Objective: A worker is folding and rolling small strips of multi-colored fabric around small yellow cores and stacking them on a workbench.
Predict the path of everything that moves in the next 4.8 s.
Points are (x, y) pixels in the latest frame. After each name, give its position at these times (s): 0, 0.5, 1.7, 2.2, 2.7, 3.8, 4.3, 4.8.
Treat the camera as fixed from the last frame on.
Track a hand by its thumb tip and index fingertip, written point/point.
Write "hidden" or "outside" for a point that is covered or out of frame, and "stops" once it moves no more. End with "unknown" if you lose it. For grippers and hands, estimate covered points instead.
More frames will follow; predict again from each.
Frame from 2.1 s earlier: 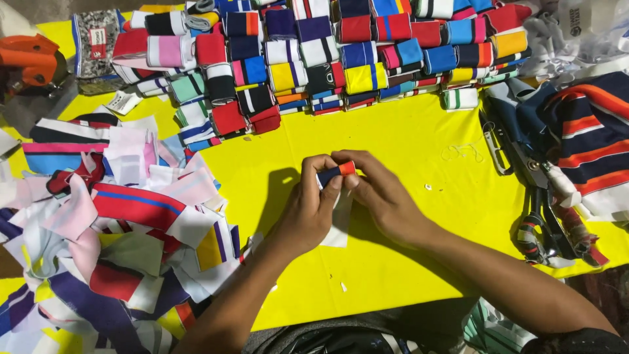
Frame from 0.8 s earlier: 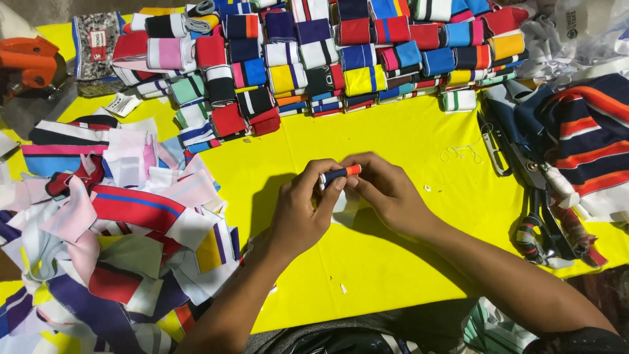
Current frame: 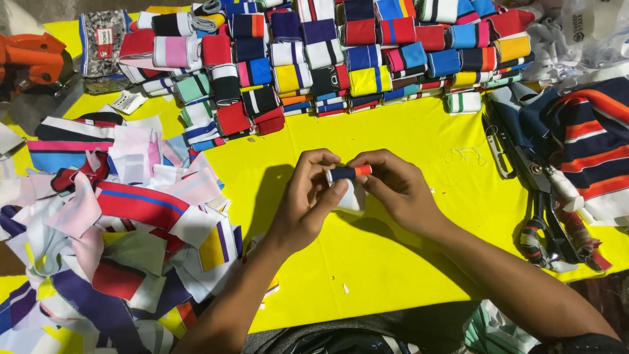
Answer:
left hand: (339, 187)/(334, 165) (342, 182)/(340, 162) (341, 186)/(338, 167) (340, 179)/(345, 175) (342, 181)/(344, 174) (339, 178)/(343, 168) (340, 177)/(348, 172) (334, 170)/(336, 162)
right hand: (362, 178)/(350, 165) (354, 189)/(343, 166) (358, 189)/(345, 164) (358, 182)/(345, 167) (358, 185)/(350, 172) (359, 176)/(349, 167) (362, 172)/(344, 141) (363, 172)/(353, 156)

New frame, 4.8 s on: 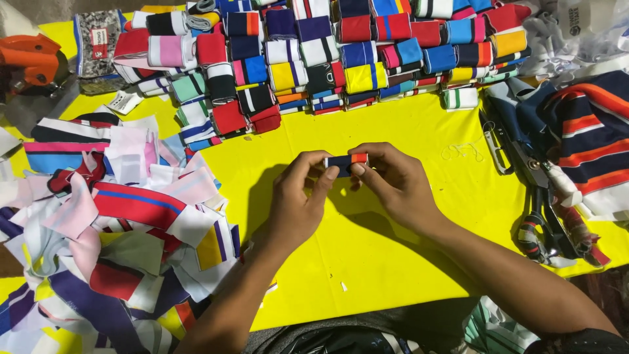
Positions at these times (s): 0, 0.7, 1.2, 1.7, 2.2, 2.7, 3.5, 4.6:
navy and orange fabric strip: (346, 162) (193, 104) stops
yellow, purple and white fabric strip: (216, 246) (216, 246) (216, 246) (216, 246) (276, 230) (344, 211) (367, 155) (359, 172)
left hand: (329, 168)/(331, 160) (184, 103)/(181, 103) (176, 100)/(164, 104) (211, 205)/(223, 211) (296, 196)/(293, 193) (345, 174)/(342, 157) (316, 193)/(305, 198) (345, 176)/(343, 157)
right hand: (358, 170)/(348, 154) (353, 178)/(342, 156) (351, 183)/(339, 162) (345, 192)/(335, 177) (342, 199)/(330, 188) (351, 179)/(338, 181) (441, 127)/(434, 120) (371, 163)/(365, 149)

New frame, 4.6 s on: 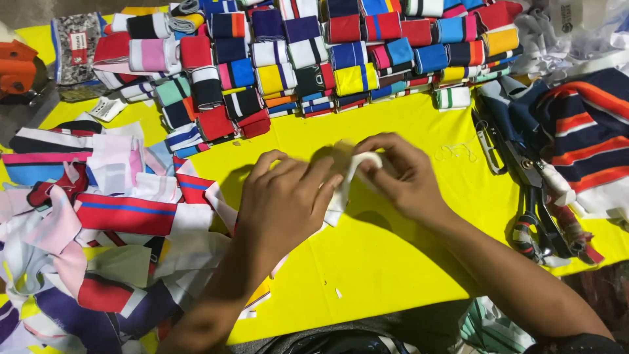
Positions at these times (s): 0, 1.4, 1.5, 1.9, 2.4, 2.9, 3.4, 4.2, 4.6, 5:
yellow, purple and white fabric strip: (349, 179) (332, 185) (331, 183) (339, 181) (339, 173) (339, 181) (344, 181) (333, 169) (339, 174) (341, 183)
left hand: (337, 180)/(334, 162) (313, 188)/(334, 178) (313, 185)/(334, 175) (325, 180)/(338, 174) (329, 174)/(335, 171) (331, 179)/(332, 169) (318, 176)/(334, 174) (329, 176)/(329, 167) (330, 183)/(333, 171) (328, 185)/(332, 170)
right hand: (363, 166)/(356, 152) (348, 192)/(340, 179) (352, 179)/(349, 161) (357, 170)/(350, 168) (353, 175)/(349, 175) (352, 180)/(347, 166) (368, 171)/(352, 163) (345, 185)/(337, 161) (353, 182)/(347, 170) (363, 177)/(347, 169)

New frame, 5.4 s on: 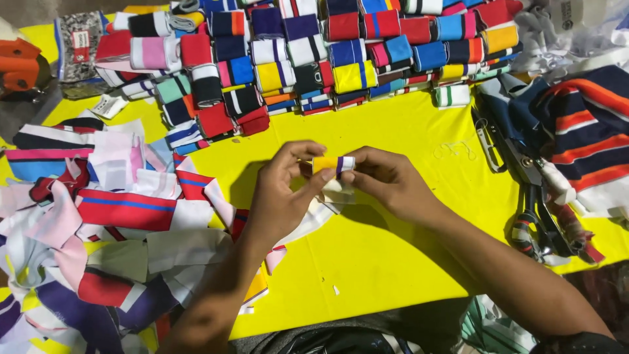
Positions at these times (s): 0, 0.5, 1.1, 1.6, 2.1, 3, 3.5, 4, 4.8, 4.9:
yellow, purple and white fabric strip: (333, 165) (336, 165) (338, 180) (334, 172) (332, 171) (336, 169) (338, 182) (333, 166) (332, 179) (334, 184)
left hand: (328, 171)/(319, 150) (334, 181)/(324, 147) (324, 189)/(330, 176) (333, 182)/(331, 167) (328, 177)/(326, 175) (322, 175)/(321, 163) (308, 169)/(330, 166) (322, 183)/(311, 143) (322, 183)/(323, 172) (312, 180)/(325, 173)
right hand: (350, 179)/(336, 166) (350, 174)/(339, 162) (359, 171)/(344, 165) (352, 180)/(340, 167) (348, 182)/(336, 169) (351, 176)/(340, 160) (365, 175)/(340, 168) (347, 182)/(339, 176) (351, 181)/(337, 171) (352, 181)/(337, 171)

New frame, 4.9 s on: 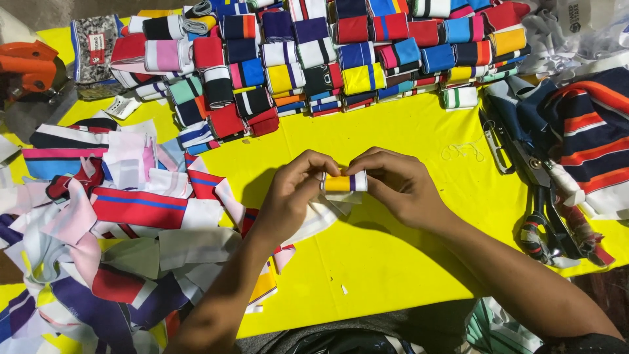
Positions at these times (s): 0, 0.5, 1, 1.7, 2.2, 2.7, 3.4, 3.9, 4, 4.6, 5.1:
yellow, purple and white fabric strip: (344, 183) (342, 169) (343, 168) (349, 170) (346, 165) (349, 179) (341, 171) (347, 167) (346, 168) (344, 178) (344, 165)
left hand: (322, 179)/(335, 172) (337, 176)/(334, 161) (338, 177)/(336, 165) (340, 179)/(338, 171) (336, 177)/(335, 167) (323, 168)/(342, 164) (336, 178)/(340, 168) (342, 178)/(337, 170) (340, 176)/(336, 169) (318, 164)/(340, 162) (342, 180)/(334, 160)
right hand: (361, 180)/(347, 171) (354, 187)/(344, 164) (357, 183)/(347, 165) (356, 184)/(342, 156) (360, 178)/(349, 164) (373, 175)/(354, 166) (355, 183)/(345, 169) (357, 177)/(350, 163) (355, 180)/(345, 166) (366, 176)/(351, 167) (358, 174)/(346, 163)

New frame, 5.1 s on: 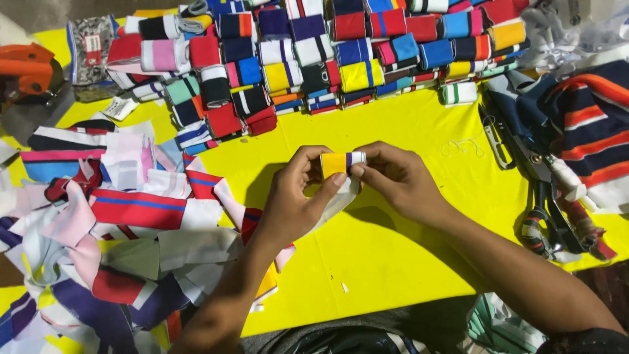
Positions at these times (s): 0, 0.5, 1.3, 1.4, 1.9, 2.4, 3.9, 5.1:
yellow, purple and white fabric strip: (342, 163) (342, 166) (347, 164) (348, 165) (433, 96) (394, 117) (346, 167) (340, 172)
red fabric strip with blue stripe: (202, 183) (202, 183) (202, 183) (202, 183) (216, 173) (325, 204) (224, 175) (224, 175)
left hand: (340, 179)/(332, 158) (331, 177)/(334, 163) (337, 179)/(335, 162) (339, 179)/(333, 162) (326, 185)/(324, 172) (295, 188)/(294, 178) (347, 184)/(348, 174) (311, 166)/(334, 163)
right hand: (356, 172)/(344, 161) (359, 174)/(349, 160) (358, 174)/(352, 144) (354, 178)/(351, 142) (439, 104)/(444, 88) (398, 127)/(398, 113) (359, 167)/(340, 142) (367, 172)/(354, 158)

